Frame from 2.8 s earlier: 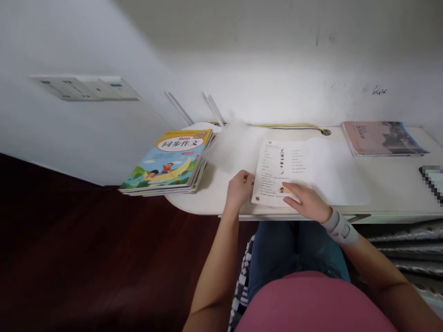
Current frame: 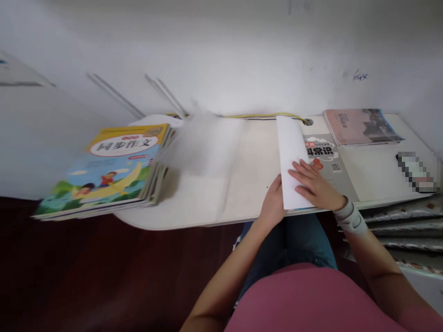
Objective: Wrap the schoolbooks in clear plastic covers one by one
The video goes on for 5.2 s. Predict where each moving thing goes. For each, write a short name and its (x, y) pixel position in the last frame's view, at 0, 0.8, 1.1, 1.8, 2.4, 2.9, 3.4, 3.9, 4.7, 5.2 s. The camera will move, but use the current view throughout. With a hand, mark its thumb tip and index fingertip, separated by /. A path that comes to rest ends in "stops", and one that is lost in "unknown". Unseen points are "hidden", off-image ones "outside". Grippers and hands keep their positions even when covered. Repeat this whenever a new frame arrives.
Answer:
white encyclopedia book with cartoon cover: (313, 168) (304, 169) (304, 172) (308, 172) (309, 173) (309, 173) (309, 175) (303, 176) (301, 172) (302, 173)
clear plastic book cover: (260, 171) (241, 169) stops
right hand: (299, 188)/(288, 172) (266, 194)/(262, 182) (265, 158)/(262, 140) (266, 145)/(272, 133) (263, 148)/(271, 137) (260, 150)/(269, 139) (266, 148)/(272, 139) (264, 159)/(263, 149) (281, 215)/(276, 210) (280, 215)/(275, 210)

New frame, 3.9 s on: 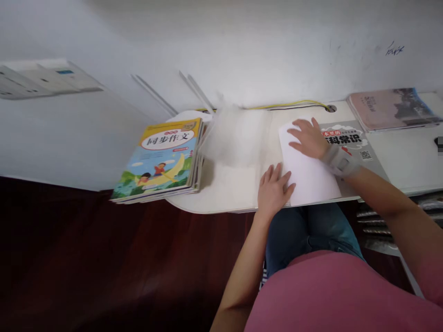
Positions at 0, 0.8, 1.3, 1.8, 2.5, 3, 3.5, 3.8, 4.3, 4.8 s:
clear plastic book cover: (270, 157) (271, 158) (272, 158) (271, 157) (269, 158) (269, 160) (269, 161) (273, 160) (275, 167) (275, 167)
left hand: (293, 185)/(289, 174) (290, 184)/(283, 166) (281, 182)/(279, 166) (283, 180)/(280, 169) (281, 180)/(278, 169) (271, 179)/(271, 170) (269, 178)/(269, 170) (274, 179)/(273, 169) (336, 178)/(319, 157) (327, 183)/(311, 164)
right hand: (291, 145)/(288, 136) (310, 199)/(304, 195) (309, 199)/(304, 195) (310, 188)/(301, 178) (307, 166)/(306, 149) (308, 162)/(306, 149) (301, 165)/(300, 152) (306, 156)/(305, 143) (335, 165)/(336, 152) (335, 165)/(335, 152)

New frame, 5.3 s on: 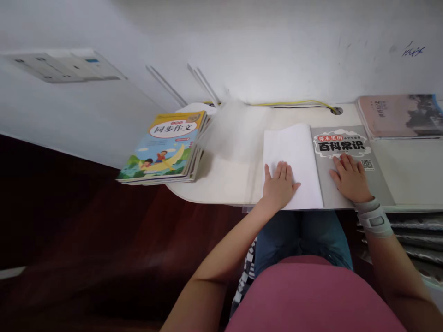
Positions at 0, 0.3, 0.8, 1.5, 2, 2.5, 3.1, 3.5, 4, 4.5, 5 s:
white encyclopedia book with cartoon cover: (319, 167) (318, 168) (317, 168) (316, 167) (316, 169) (315, 172) (316, 175) (314, 173) (316, 167) (343, 166) (338, 167)
clear plastic book cover: (267, 166) (267, 166) (267, 166) (267, 166) (267, 166) (253, 168) (253, 174) (252, 172) (300, 155) (343, 158) (341, 162)
left hand: (299, 182)/(290, 167) (299, 179)/(295, 168) (319, 180)/(319, 167) (319, 185)/(313, 169) (277, 180)/(280, 165) (235, 167)/(239, 170) (247, 184)/(241, 173) (241, 182)/(243, 174) (246, 171)/(251, 144) (326, 157)/(308, 135) (326, 148)/(315, 132)
right hand: (332, 172)/(335, 158) (332, 171)/(335, 158) (332, 171)/(335, 157) (332, 172)/(335, 158) (327, 173)/(326, 159) (297, 163)/(303, 146) (291, 175)/(293, 157) (280, 215)/(281, 187) (322, 207)/(316, 189) unknown

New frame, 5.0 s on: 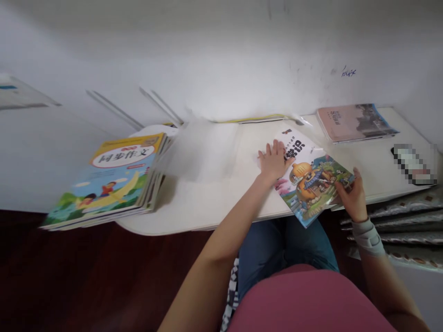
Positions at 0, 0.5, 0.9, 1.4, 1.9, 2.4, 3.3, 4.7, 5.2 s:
white encyclopedia book with cartoon cover: (307, 173) (303, 179) (302, 182) (303, 189) (294, 180) (297, 177) (292, 178) (288, 171) (288, 172)
clear plastic book cover: (308, 168) (304, 177) (302, 180) (303, 187) (294, 180) (297, 177) (292, 178) (287, 171) (287, 173)
left hand: (293, 157)/(282, 143) (290, 145)/(280, 134) (283, 154)/(274, 144) (277, 146)/(276, 150) (250, 146)/(251, 146) (287, 154)/(283, 148) (268, 152)/(264, 145) (249, 147)/(246, 152) (248, 148)/(240, 141)
right hand: (337, 183)/(353, 168) (350, 173)/(348, 172) (341, 169)/(339, 171) (347, 169)/(347, 170) (322, 147)/(319, 146) (317, 140)/(314, 138) (295, 151)/(297, 142) (320, 134)/(319, 141) (316, 137)/(318, 146)

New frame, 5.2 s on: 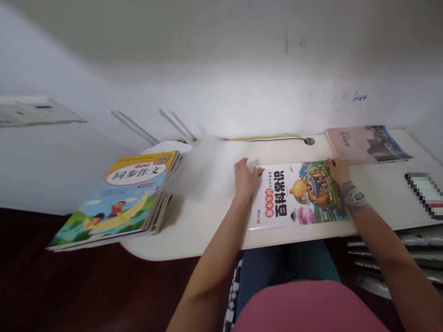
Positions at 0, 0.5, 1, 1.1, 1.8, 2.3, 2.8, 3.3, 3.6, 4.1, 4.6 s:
white encyclopedia book with cartoon cover: (298, 195) (301, 193) (302, 195) (304, 195) (300, 195) (297, 196) (298, 206) (298, 209) (324, 182) (370, 145) (366, 147)
clear plastic book cover: (296, 195) (300, 193) (301, 195) (302, 195) (299, 196) (296, 196) (297, 205) (298, 209) (324, 182) (370, 145) (366, 147)
left hand: (259, 169)/(251, 161) (296, 162)/(294, 165) (298, 163)/(293, 167) (297, 162)/(293, 166) (281, 174)/(273, 164) (271, 171)/(268, 169) (262, 168)/(259, 170) (256, 222)/(253, 210) (277, 195)/(272, 183) (345, 152)/(341, 142) unknown
right hand: (327, 158)/(329, 168) (329, 157)/(329, 166) (310, 173)/(307, 161) (306, 179)/(304, 167) (309, 178)/(309, 166) (329, 192)/(332, 177) (331, 199)/(333, 184) (333, 202)/(333, 188) (366, 212)/(360, 202) (363, 211)/(357, 203) (365, 211)/(362, 203)

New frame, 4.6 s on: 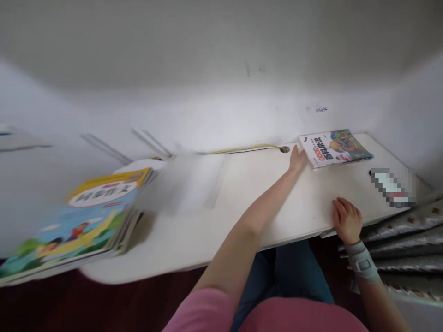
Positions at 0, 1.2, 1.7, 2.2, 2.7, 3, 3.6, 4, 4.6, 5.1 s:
clear plastic book cover: hidden (219, 211) (227, 209) (247, 205) (215, 224) stops
yellow and blue composition book: (83, 219) (83, 219) (83, 219) (83, 219) (83, 219) (83, 222) (74, 228) outside (261, 199) (260, 206)
right hand: (335, 208)/(334, 201) (256, 233)/(269, 203) (314, 216)/(306, 202) (306, 226)/(305, 217) (301, 222)/(301, 208) (299, 222)/(300, 207) (284, 226)/(284, 212) (283, 225)/(283, 212) (291, 224)/(283, 211) (295, 225)/(283, 211)

